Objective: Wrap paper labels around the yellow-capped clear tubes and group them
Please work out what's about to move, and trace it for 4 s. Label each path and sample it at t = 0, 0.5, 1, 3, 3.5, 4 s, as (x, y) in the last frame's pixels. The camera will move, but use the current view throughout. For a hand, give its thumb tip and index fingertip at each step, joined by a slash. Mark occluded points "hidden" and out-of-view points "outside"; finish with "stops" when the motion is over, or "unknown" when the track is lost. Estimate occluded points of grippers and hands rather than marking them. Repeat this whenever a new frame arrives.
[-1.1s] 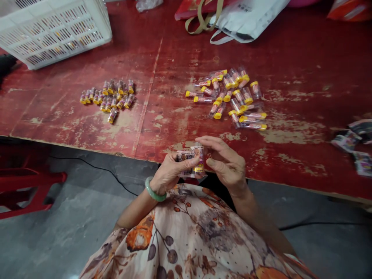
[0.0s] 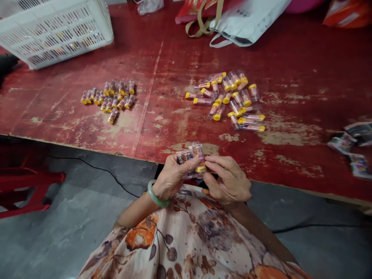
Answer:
stack of printed labels: (184, 157) (181, 158) (186, 157) (143, 153) (92, 116) hidden
yellow-capped clear tube: (199, 159) (195, 159) (199, 160) (104, 120) (104, 120) hidden
yellow-capped clear tube: (234, 120) (234, 120) (234, 120) (205, 156) (199, 160) (196, 157)
left hand: (202, 159)/(201, 158) (198, 159)/(202, 160) (200, 159)/(204, 160) (146, 147)/(147, 147) (105, 114)/(96, 120) unknown
right hand: (206, 168)/(205, 163) (202, 171)/(206, 152) (201, 155)/(200, 142) (206, 149)/(199, 147) (198, 156)/(196, 152) (192, 153)/(192, 147)

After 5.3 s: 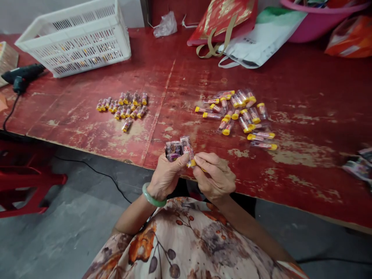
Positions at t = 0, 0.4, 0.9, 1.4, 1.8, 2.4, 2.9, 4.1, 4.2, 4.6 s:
stack of printed labels: (173, 150) (172, 150) (167, 151) (164, 152) (169, 153) (172, 152) (173, 155) (112, 128) (110, 123) (96, 119)
yellow-capped clear tube: (188, 153) (186, 152) (179, 152) (176, 157) (182, 160) (185, 158) (186, 160) hidden hidden (121, 124)
yellow-capped clear tube: hidden hidden (197, 166) (198, 172) (198, 176) (201, 176) (203, 179) (195, 178) (193, 181) (195, 173)
left hand: (193, 157)/(188, 156) (190, 154)/(185, 156) (177, 149)/(180, 149) (175, 154)/(178, 146) (180, 157)/(185, 150) (185, 156)/(186, 157) (186, 161)/(189, 159) (127, 129)/(123, 134) (122, 127)/(116, 129) (115, 117)/(112, 121)
right hand: (196, 164)/(193, 160) (196, 163)/(192, 159) (190, 165)/(189, 157) (188, 169)/(188, 162) (191, 170)/(188, 164) (193, 168)/(191, 164) (194, 171)/(192, 167) (194, 175)/(187, 163) (192, 178)/(187, 165) (192, 175)/(192, 164)

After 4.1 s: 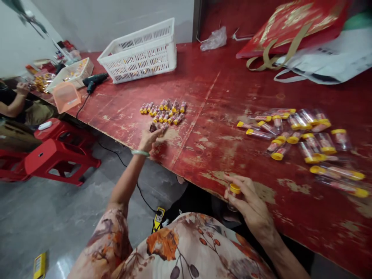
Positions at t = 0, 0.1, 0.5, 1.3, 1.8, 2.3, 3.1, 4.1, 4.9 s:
stack of printed labels: (153, 128) (151, 124) (142, 119) (234, 180) (229, 178) (227, 178) (225, 183) (231, 190) (228, 192)
yellow-capped clear tube: (233, 197) (229, 200) (233, 192) (265, 198) (271, 197) (284, 199) (280, 205) (278, 193) (258, 202)
left hand: (165, 132)/(161, 135) (160, 128)/(155, 130) (157, 119)/(154, 122) (257, 200)/(250, 185) (250, 193)/(243, 182) (247, 192)/(240, 183) (246, 198)/(241, 187) (255, 213)/(245, 198) (253, 218)/(246, 205)
right hand: (231, 193)/(224, 179) (228, 196)/(223, 180) (230, 193)/(230, 181) (251, 185)/(255, 183) (265, 186)/(262, 185) (284, 192)/(280, 199) (271, 195)/(269, 197) (278, 189)/(274, 190) (255, 192)/(250, 191)

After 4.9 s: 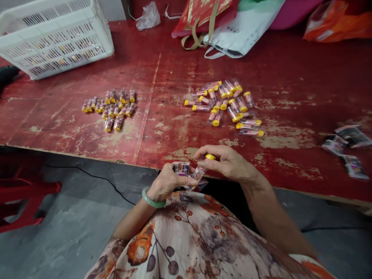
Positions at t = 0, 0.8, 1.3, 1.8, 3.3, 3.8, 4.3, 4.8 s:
stack of printed labels: (182, 169) (179, 160) (179, 164) (179, 164) (183, 165) (183, 167) (184, 167) (189, 168)
yellow-capped clear tube: (203, 168) (214, 182) (209, 177) (209, 176) (217, 181) (208, 178) (217, 179) (216, 180)
left hand: (201, 183)/(197, 174) (189, 155)/(186, 152) (187, 155)/(184, 156) (186, 153)/(184, 155) (192, 155)/(188, 158) (191, 156)/(190, 159) (190, 154)/(190, 159) (201, 162)/(196, 165)
right hand: (199, 162)/(197, 161) (216, 188)/(221, 184) (209, 184)/(213, 183) (210, 182)/(211, 182) (215, 186)/(224, 185) (210, 187)/(214, 187) (218, 186)/(223, 185) (211, 174)/(206, 175)

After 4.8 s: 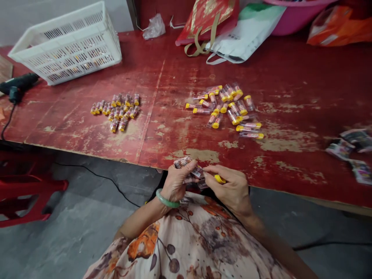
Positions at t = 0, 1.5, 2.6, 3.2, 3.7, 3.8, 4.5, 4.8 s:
yellow-capped clear tube: (212, 178) (213, 174) (225, 174) (222, 189) (224, 177) (221, 174) (235, 183) (226, 183)
left hand: (197, 160)/(194, 164) (198, 163)/(195, 169) (192, 157)/(192, 162) (198, 163)/(196, 165) (193, 159)/(195, 161) (196, 160)/(197, 164) (204, 158)/(199, 160) (202, 158)/(200, 159)
right hand: (207, 172)/(202, 173) (211, 170)/(206, 172) (228, 181)/(230, 177) (222, 184)/(217, 175) (216, 182)/(214, 177) (215, 181)/(213, 176) (235, 188)/(240, 180) (224, 192)/(225, 189)

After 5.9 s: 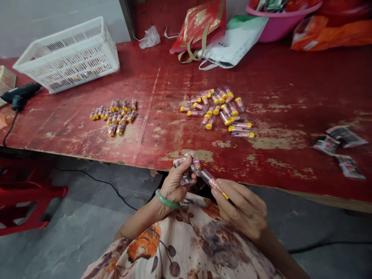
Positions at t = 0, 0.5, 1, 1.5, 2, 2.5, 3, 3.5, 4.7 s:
stack of printed labels: (183, 166) (188, 170) (191, 175) (192, 176) (190, 176) (178, 162) (178, 166) (180, 167) (182, 167)
yellow-capped clear tube: (214, 184) (231, 188) (230, 180) (221, 181) (223, 182) (222, 181) (213, 186) (212, 183) (203, 176)
left hand: (193, 156)/(193, 161) (200, 167)/(199, 166) (204, 176)/(200, 175) (202, 178)/(201, 176) (201, 178)/(198, 179) (193, 160)/(188, 159) (190, 158)/(187, 160) (191, 159)/(188, 160) (195, 165)/(194, 165)
right hand: (218, 199)/(210, 196) (221, 170)/(217, 161) (212, 168)/(213, 170) (206, 171)/(202, 175) (202, 172)/(207, 179) (221, 178)/(220, 176) (207, 187)/(212, 180) (205, 185)/(211, 180) (197, 178)/(204, 173)

